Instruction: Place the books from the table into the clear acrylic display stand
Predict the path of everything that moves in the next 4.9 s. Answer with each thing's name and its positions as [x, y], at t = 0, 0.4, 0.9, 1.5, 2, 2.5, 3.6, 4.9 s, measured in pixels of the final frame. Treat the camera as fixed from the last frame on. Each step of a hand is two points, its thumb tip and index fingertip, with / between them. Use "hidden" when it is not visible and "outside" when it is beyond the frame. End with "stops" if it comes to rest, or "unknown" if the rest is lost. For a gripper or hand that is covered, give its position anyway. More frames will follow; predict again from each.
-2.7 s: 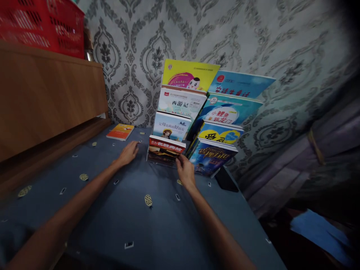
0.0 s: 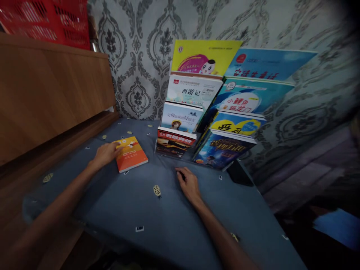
orange and yellow paperback book: [130, 154] [131, 156] [136, 172] [158, 191] [167, 186] [175, 189] [186, 192] [181, 193]
left hand: [122, 148]/[121, 146] [126, 145]/[126, 143] [134, 157]/[135, 151] [165, 173]/[171, 169] [175, 178]/[176, 170] [190, 200]/[185, 183] [190, 195]/[184, 188] [175, 186]/[174, 178]
right hand: [178, 172]/[172, 170] [179, 173]/[172, 170] [178, 173]/[172, 170] [181, 171]/[176, 164] [192, 181]/[185, 174] [199, 185]/[193, 178] [204, 183]/[195, 178] [199, 190]/[195, 196]

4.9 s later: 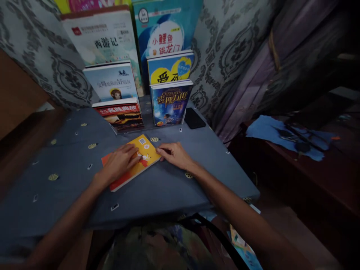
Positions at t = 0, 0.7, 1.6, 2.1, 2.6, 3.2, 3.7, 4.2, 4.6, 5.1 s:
orange and yellow paperback book: [132, 161] [137, 153] [136, 151] [136, 151] [136, 151] [135, 151] [135, 153] [134, 153] [137, 153] [138, 161]
left hand: [139, 157]/[139, 150] [129, 152]/[124, 152] [145, 173]/[147, 160] [144, 170]/[148, 161] [144, 170]/[148, 161] [142, 170]/[147, 162] [120, 164]/[125, 154] [122, 165]/[126, 154] [126, 146]/[127, 138] [126, 155]/[127, 145]
right hand: [157, 150]/[157, 156] [150, 136]/[143, 135] [154, 149]/[145, 147] [154, 155]/[146, 154] [153, 157]/[144, 157] [149, 169]/[145, 168] [146, 174]/[146, 173] [141, 167]/[137, 160] [140, 143]/[140, 136] [141, 150]/[139, 141]

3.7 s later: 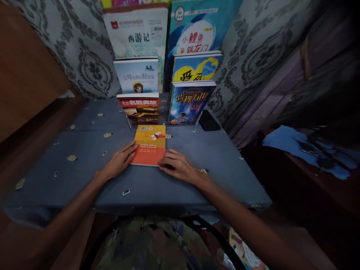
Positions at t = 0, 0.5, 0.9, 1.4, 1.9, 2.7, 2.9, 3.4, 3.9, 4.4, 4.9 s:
orange and yellow paperback book: [150, 146] [148, 146] [149, 147] [149, 154] [150, 161] stops
left hand: [134, 154]/[138, 145] [136, 155]/[139, 145] [140, 139]/[141, 131] [140, 147]/[140, 138] [140, 151]/[140, 145] [141, 149]/[144, 141] [141, 149]/[144, 141] [146, 148]/[148, 142] [157, 148]/[164, 141] [161, 153]/[166, 144] [161, 162]/[168, 156]
right hand: [159, 166]/[158, 166] [154, 159]/[150, 152] [154, 138]/[153, 130] [154, 144]/[153, 136] [151, 151]/[149, 142] [144, 149]/[144, 139] [145, 149]/[146, 139] [161, 144]/[154, 138] [166, 140]/[160, 129] [164, 140]/[158, 133] [166, 142]/[158, 134]

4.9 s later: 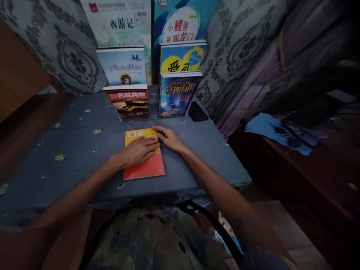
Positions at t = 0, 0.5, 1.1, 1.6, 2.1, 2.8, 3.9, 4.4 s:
orange and yellow paperback book: [143, 153] [142, 153] [142, 153] [142, 166] [143, 170] [142, 172] [133, 170] [139, 149]
left hand: [154, 153]/[161, 147] [156, 168]/[164, 163] [151, 185]/[158, 167] [132, 198]/[136, 175] [128, 195]/[140, 182] [124, 206]/[126, 187] [115, 187]/[119, 171] [122, 120]/[121, 126]
right hand: [158, 134]/[149, 127] [156, 137]/[148, 129] [154, 141]/[147, 137] [160, 193]/[153, 164] [163, 197]/[148, 183] [123, 164]/[118, 154] [161, 184]/[145, 173] [139, 115]/[144, 124]

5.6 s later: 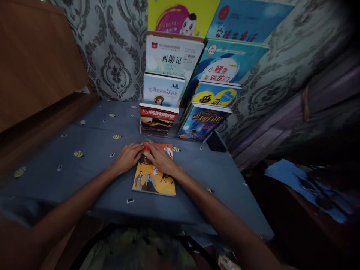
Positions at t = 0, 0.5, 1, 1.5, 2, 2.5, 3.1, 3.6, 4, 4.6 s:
left hand: [142, 153]/[146, 147] [142, 152]/[145, 148] [165, 149]/[172, 150] [162, 148]/[171, 149] [161, 147]/[169, 149] [155, 145]/[158, 142] [155, 145]/[158, 143] [156, 151]/[156, 143] [155, 152]/[155, 143] [149, 154]/[147, 144]
right hand: [143, 153]/[144, 143] [163, 153]/[160, 145] [172, 150]/[167, 143] [176, 172]/[168, 162] [176, 201]/[165, 189] [135, 181]/[130, 172] [140, 204]/[136, 184] [162, 162]/[163, 151] [159, 158]/[164, 148] [165, 163]/[167, 152]

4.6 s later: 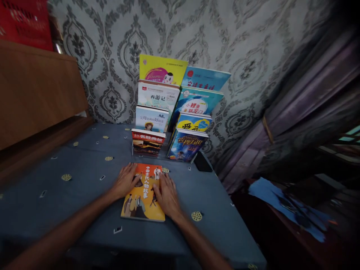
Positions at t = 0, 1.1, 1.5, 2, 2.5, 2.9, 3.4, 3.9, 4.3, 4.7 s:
orange and yellow paperback book: [145, 191] [145, 168] [141, 176] [140, 177] [140, 177] [136, 183] [142, 168] [139, 173] [141, 170] [142, 164]
left hand: [139, 175]/[138, 165] [129, 154]/[134, 150] unknown
right hand: [155, 184]/[157, 173] [156, 173]/[153, 169] [152, 186]/[149, 183] [157, 186]/[151, 176] [159, 185]/[151, 179] [156, 187]/[152, 175] [156, 177]/[154, 168] [153, 177]/[151, 166] [150, 173]/[150, 163] [152, 167]/[150, 159]

